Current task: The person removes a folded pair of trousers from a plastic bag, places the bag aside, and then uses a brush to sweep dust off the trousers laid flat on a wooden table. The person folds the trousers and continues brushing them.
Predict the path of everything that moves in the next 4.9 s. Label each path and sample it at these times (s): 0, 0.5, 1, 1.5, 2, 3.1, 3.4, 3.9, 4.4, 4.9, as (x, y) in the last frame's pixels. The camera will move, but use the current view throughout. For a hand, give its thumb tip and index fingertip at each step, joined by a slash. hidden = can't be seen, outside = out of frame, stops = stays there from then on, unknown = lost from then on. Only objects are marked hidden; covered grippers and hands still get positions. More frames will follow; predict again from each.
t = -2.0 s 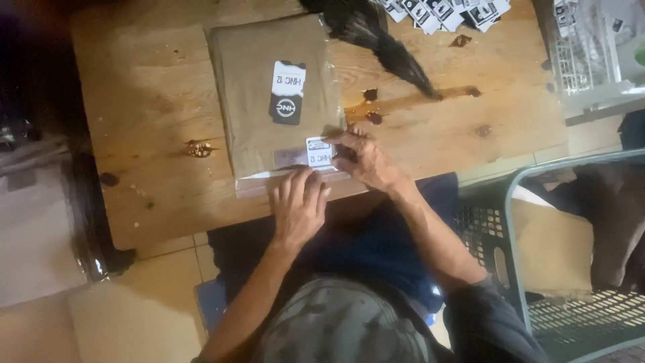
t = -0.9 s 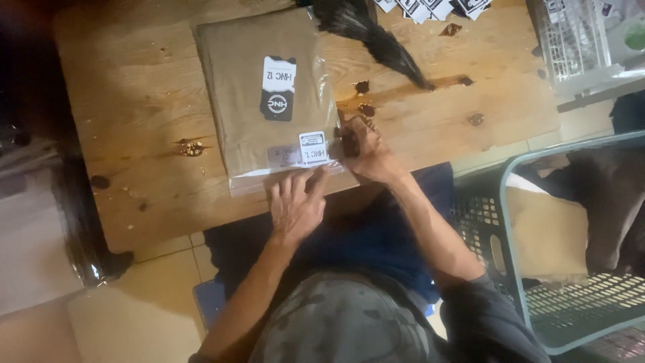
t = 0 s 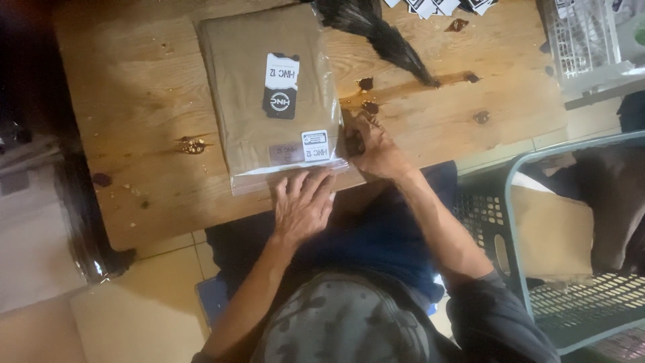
left hand: (330, 196)/(334, 178) (331, 197)/(335, 181) (332, 197)/(335, 178) (333, 196)/(335, 182) (334, 196)/(334, 183) (335, 197)/(337, 178) (334, 197)/(337, 178) (335, 194)/(335, 174) (322, 198)/(318, 182) (324, 202)/(316, 185)
right hand: (349, 161)/(345, 133) (350, 165)/(349, 125) (343, 165)/(350, 128) (332, 165)/(348, 120) (339, 162)/(350, 129) (323, 167)/(327, 138) (330, 161)/(334, 132) (344, 164)/(348, 138) (326, 157)/(326, 152) (308, 166)/(329, 137)

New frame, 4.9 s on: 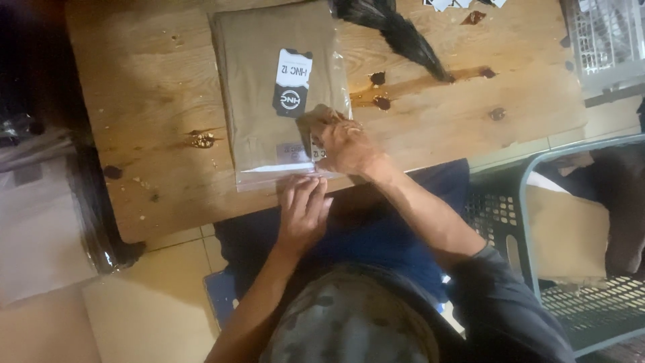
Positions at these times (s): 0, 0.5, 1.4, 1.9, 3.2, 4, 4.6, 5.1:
tan folded trousers in a clear plastic bag: (285, 94) (285, 95) (288, 104) (290, 106) (288, 101) (295, 124) stops
left hand: (332, 200)/(324, 182) (331, 201)/(326, 181) (332, 210)/(329, 196) (316, 213)/(313, 208) (292, 180)/(300, 171) (326, 234)/(324, 227) (320, 199)/(306, 201) (335, 194)/(322, 194)
right hand: (316, 162)/(337, 133) (319, 159)/(314, 141) (357, 176)/(368, 177) (361, 179)/(358, 187) (347, 162)/(355, 130) (368, 189)/(364, 199) (356, 191)/(355, 198) (344, 193)/(340, 199)

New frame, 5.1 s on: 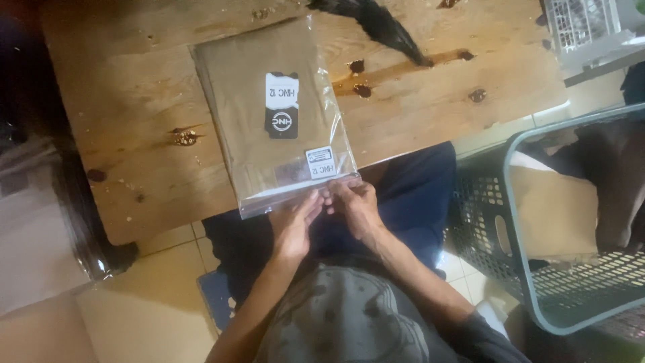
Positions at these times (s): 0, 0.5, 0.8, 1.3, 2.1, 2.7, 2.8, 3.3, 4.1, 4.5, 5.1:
right hand: (328, 181)/(325, 189) (349, 179)/(347, 184) (352, 177)/(349, 184) (354, 177)/(351, 183) (339, 180)/(337, 185) (325, 182)/(324, 189) (324, 182)/(323, 192) (317, 184)/(319, 199) (324, 186)/(323, 196) (321, 185)/(323, 204) (352, 175)/(344, 191)

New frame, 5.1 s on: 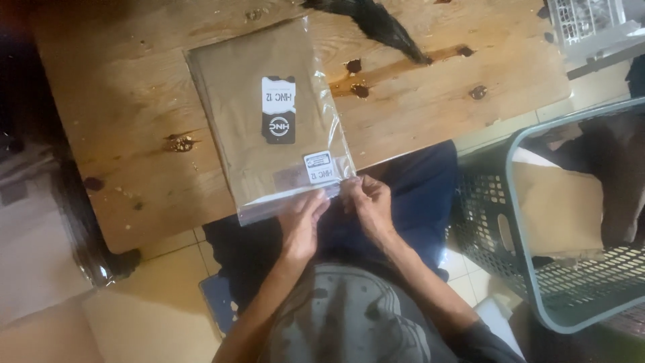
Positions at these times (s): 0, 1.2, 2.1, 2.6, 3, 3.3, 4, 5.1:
left hand: (327, 185)/(316, 184) (316, 181)/(302, 183) (321, 183)/(315, 186) (321, 182)/(312, 181) (324, 183)/(301, 170) (323, 182)/(302, 172) (321, 180)/(307, 173) (319, 182)/(311, 182)
right hand: (351, 177)/(344, 194) (342, 185)/(339, 192) (324, 190)/(325, 201) (320, 189)/(321, 196) (323, 188)/(322, 192) (318, 187)/(319, 197) (316, 187)/(319, 206) (347, 181)/(347, 191)

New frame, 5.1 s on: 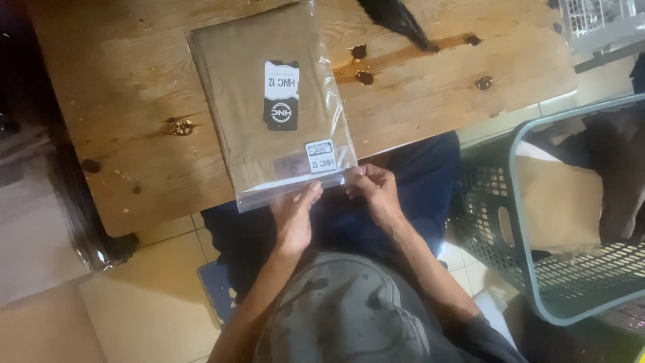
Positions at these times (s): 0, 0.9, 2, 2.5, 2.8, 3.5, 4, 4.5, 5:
tan folded trousers in a clear plastic bag: (273, 105) (273, 105) (274, 108) (273, 108) (273, 108) (276, 107) (277, 109) (274, 110) (254, 82)
left hand: (322, 171)/(313, 171) (321, 165)/(305, 168) (328, 176)/(323, 181) (324, 171)/(315, 180) (309, 178)/(300, 186) (261, 194)/(244, 201) (240, 202)/(224, 208) (243, 199)/(225, 202) (242, 178)/(219, 178)
right hand: (350, 171)/(349, 181) (347, 173)/(344, 184) (328, 180)/(325, 188) (329, 180)/(326, 187) (329, 179)/(326, 187) (329, 175)/(329, 181) (330, 173)/(328, 182) (337, 157)/(346, 159) (332, 115)/(341, 108)

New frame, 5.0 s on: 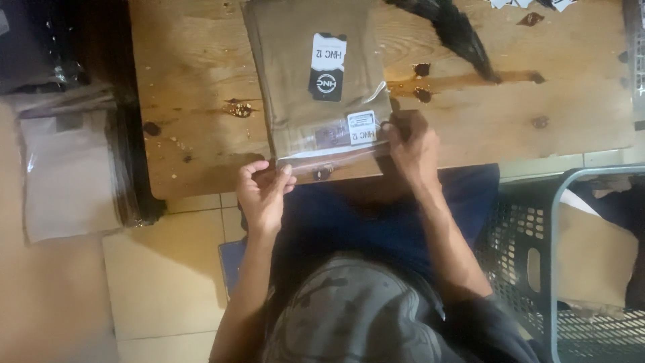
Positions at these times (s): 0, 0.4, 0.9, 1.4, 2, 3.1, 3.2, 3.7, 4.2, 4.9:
tan folded trousers in a clear plastic bag: (319, 79) (320, 80) (322, 79) (318, 85) (318, 86) (319, 92) (314, 89) (325, 75) (318, 72) (318, 77)
left hand: (287, 167)/(264, 163) (287, 176)/(268, 166) (329, 171)/(331, 163) (334, 183)/(330, 174) (336, 178)/(340, 170) (323, 175)/(316, 184) (320, 177)/(317, 182) (323, 147)/(298, 150) (335, 137)/(310, 140) (337, 148)/(312, 142)
right hand: (385, 124)/(394, 119) (390, 135)/(410, 128) (378, 148)/(378, 135) (368, 154)/(369, 114) (373, 151)/(370, 117) (345, 114)/(366, 107) (332, 116)/(358, 101) (356, 101)/(366, 88) (340, 119)/(364, 81) (367, 152)/(389, 96)

